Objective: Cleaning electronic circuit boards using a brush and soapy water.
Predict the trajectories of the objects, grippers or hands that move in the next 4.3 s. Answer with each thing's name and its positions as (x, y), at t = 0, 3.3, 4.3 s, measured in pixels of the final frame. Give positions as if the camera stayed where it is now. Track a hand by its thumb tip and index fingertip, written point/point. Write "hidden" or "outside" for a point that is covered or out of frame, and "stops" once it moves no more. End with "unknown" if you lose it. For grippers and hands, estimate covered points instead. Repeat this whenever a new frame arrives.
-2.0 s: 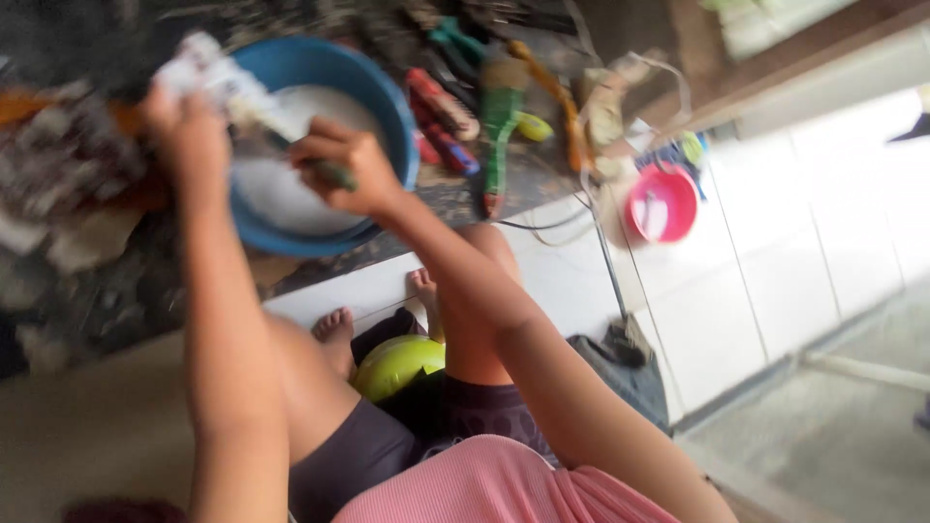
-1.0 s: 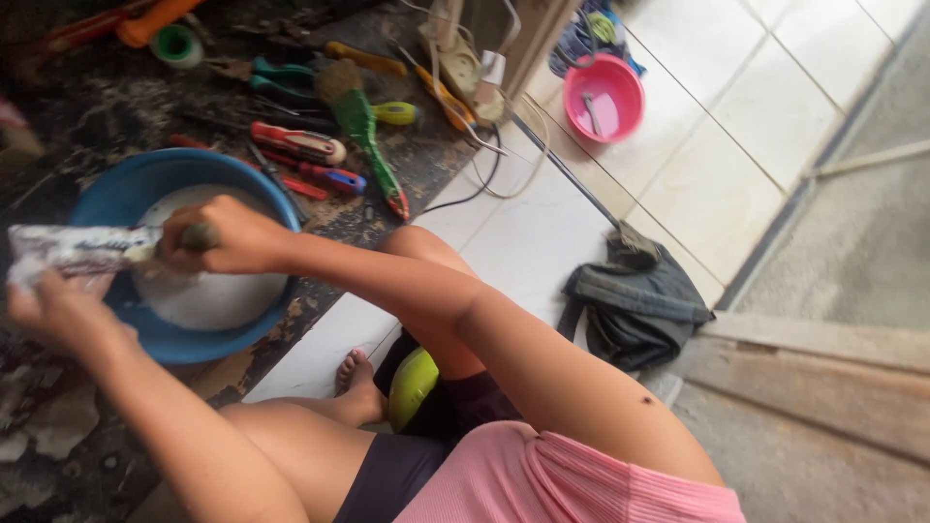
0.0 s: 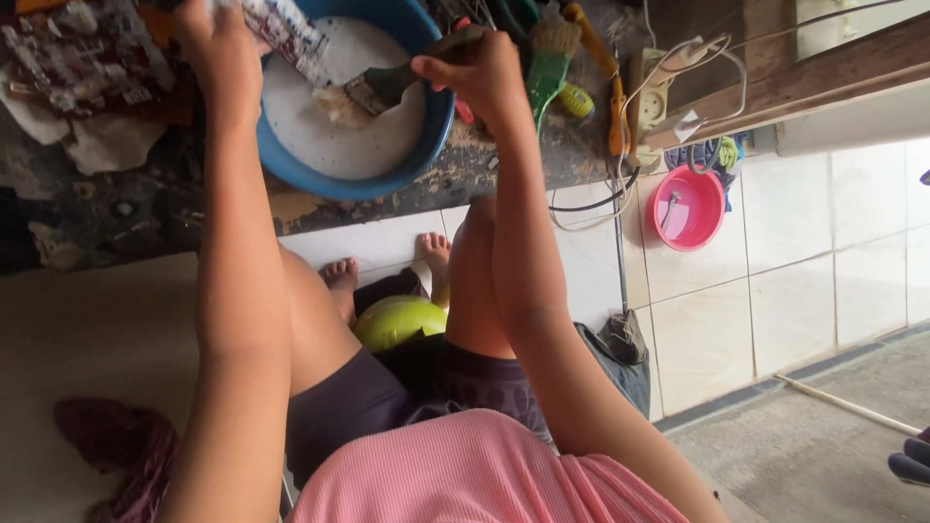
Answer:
small narrow circuit board: (283, 29) outside outside
dark green paintbrush with pale soapy bristles: (392, 81) (398, 57) (398, 57)
left hand: (228, 1)/outside outside outside

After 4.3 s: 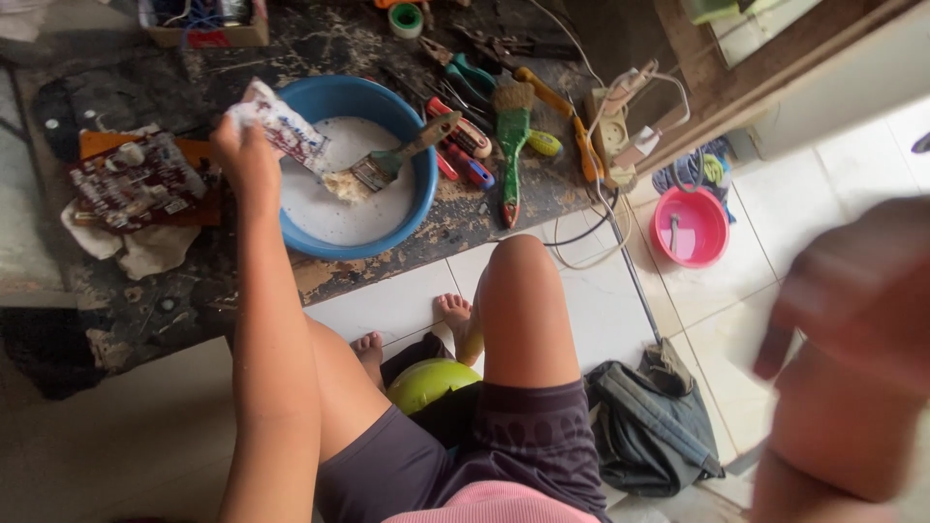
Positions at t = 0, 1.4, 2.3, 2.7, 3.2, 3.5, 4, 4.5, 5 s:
small narrow circuit board: (285, 128) (289, 136) (294, 142) (293, 142) (297, 142) (292, 142) (296, 146) (298, 146) (279, 130)
dark green paintbrush with pale soapy bristles: (389, 161) (387, 171) (357, 134) (357, 134) (363, 120) (367, 121) (369, 111) (365, 131) (368, 141)
left hand: (252, 119)/(247, 102) (261, 130)/(271, 145) (267, 134)/(279, 138) (265, 133)/(276, 133) (271, 139)/(276, 130) (264, 136)/(263, 116) (270, 132)/(269, 112) (268, 136)/(272, 127) (255, 128)/(257, 118)

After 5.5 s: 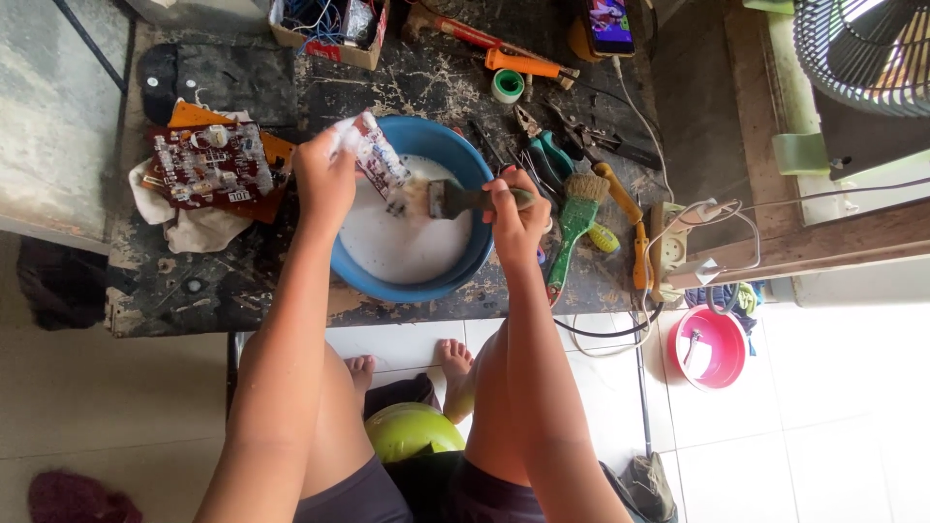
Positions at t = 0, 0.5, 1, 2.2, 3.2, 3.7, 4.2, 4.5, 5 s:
small narrow circuit board: (376, 157) (377, 157) (370, 167) (371, 154) (383, 161) (382, 155) (371, 167) (379, 188) (366, 189)
dark green paintbrush with pale soapy bristles: (461, 199) (431, 155) (401, 182) (429, 201) (443, 221) (445, 210) (481, 190) (449, 157) (421, 196)
left hand: (350, 149)/(352, 130) (348, 143)/(354, 135) (340, 144)/(351, 152) (349, 146)/(354, 158) (362, 154)/(367, 164) (354, 154)/(357, 169) (334, 121)/(344, 125) (366, 147)/(363, 115) (353, 118)/(384, 138)
right hand: (497, 183)/(484, 188) (462, 216)/(454, 201) (432, 226)/(420, 227) (457, 208)/(448, 215) (479, 203)/(468, 212) (485, 193)/(471, 200) (544, 181)/(523, 186) (516, 185)/(496, 181) (466, 214)/(450, 214)

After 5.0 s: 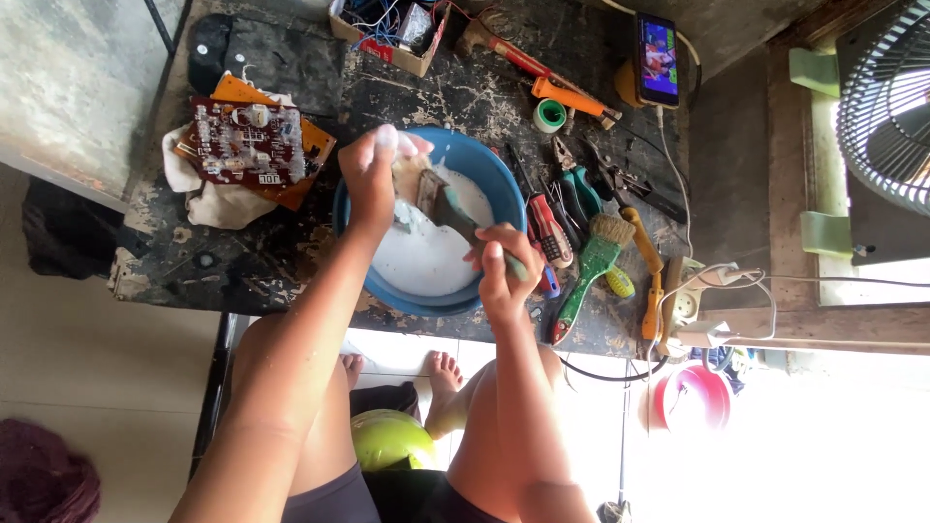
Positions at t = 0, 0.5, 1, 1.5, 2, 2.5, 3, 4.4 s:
small narrow circuit board: (401, 196) (402, 186) (402, 184) (398, 183) (399, 178) (378, 176) (392, 182) (392, 187)
dark green paintbrush with pale soapy bristles: (455, 212) (461, 215) (459, 210) (456, 211) (454, 232) (455, 203) (454, 192) (447, 197)
left hand: (402, 124)/(428, 148) (388, 121)/(428, 168) (405, 117)/(431, 155) (392, 113)/(414, 151) (387, 123)/(417, 140) (347, 112)/(394, 122) (363, 113)/(412, 116) (344, 115)/(393, 114)
right hand: (498, 238)/(480, 234) (511, 235)/(490, 232) (502, 230)/(484, 227) (490, 222)/(477, 220) (494, 208)/(480, 218) (503, 205)/(491, 205) (509, 209)/(494, 205) (491, 235)/(478, 223)

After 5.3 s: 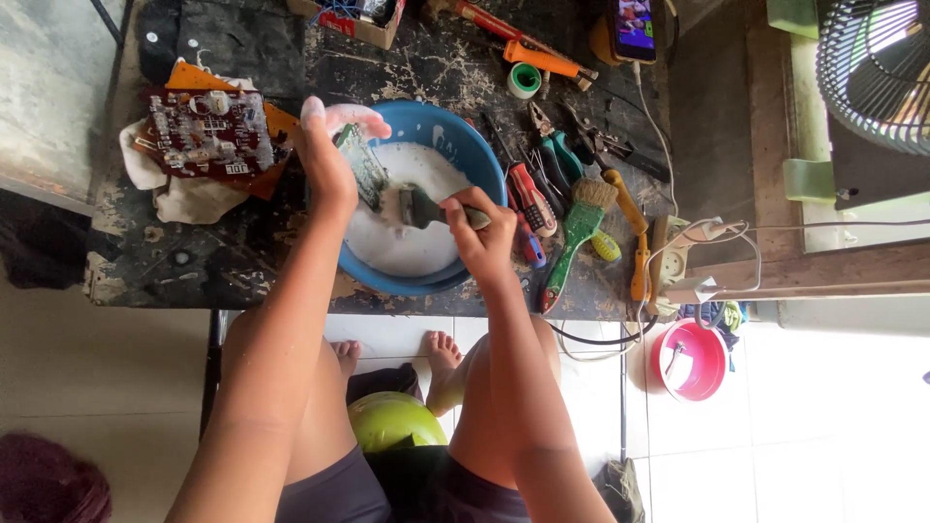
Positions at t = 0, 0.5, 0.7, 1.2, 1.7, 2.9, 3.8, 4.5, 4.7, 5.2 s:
small narrow circuit board: (363, 166) (366, 166) (369, 164) (366, 162) (365, 153) (373, 167) (378, 161) (378, 149) (378, 150) (378, 160)
dark green paintbrush with pale soapy bristles: (426, 209) (427, 205) (462, 177) (450, 161) (419, 191) (411, 181) (446, 162) (457, 176) (449, 196) (442, 165)
left hand: (310, 103)/(381, 120) (314, 102)/(385, 128) (326, 102)/(390, 131) (324, 98)/(364, 108) (346, 92)/(382, 123) (328, 100)/(384, 104) (350, 97)/(383, 102) (347, 98)/(393, 128) (357, 101)/(392, 130) (369, 112)/(374, 113)
right hand: (455, 203)/(447, 210) (449, 204)/(441, 207) (474, 193)/(467, 199) (499, 197)/(481, 187) (447, 210)/(436, 209) (446, 245)/(434, 228) (485, 224)/(466, 208) (482, 195)/(472, 192) (472, 188)/(463, 198) (502, 184)/(485, 182)

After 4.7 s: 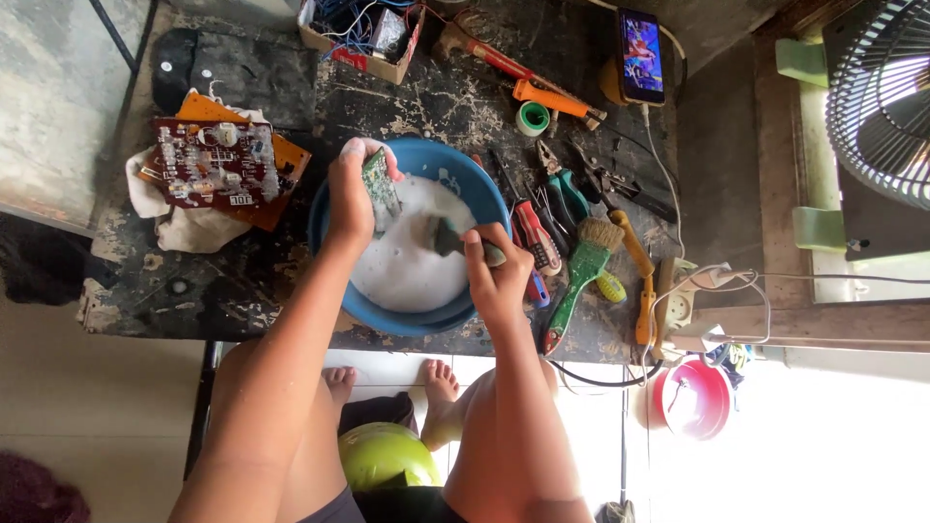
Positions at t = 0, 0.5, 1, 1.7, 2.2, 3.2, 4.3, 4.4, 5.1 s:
dark green paintbrush with pale soapy bristles: (450, 238) (445, 207) (450, 218) (450, 233) (450, 229) (436, 191) (422, 243) (412, 224) (445, 237)
left hand: (362, 141)/(396, 170) (374, 150)/(379, 151) (364, 142)/(374, 161) (395, 166)/(387, 162) (388, 155)/(373, 152) (381, 177)/(385, 137) (350, 136)/(381, 124) (350, 137)/(381, 125) (356, 139)/(389, 127)
right hand: (475, 232)/(465, 241) (505, 228)/(487, 225) (508, 238)/(487, 236) (499, 227)/(483, 232) (494, 223)/(480, 226) (451, 248)/(442, 236) (448, 274)/(436, 269) (443, 282)/(429, 270) (469, 254)/(458, 256)

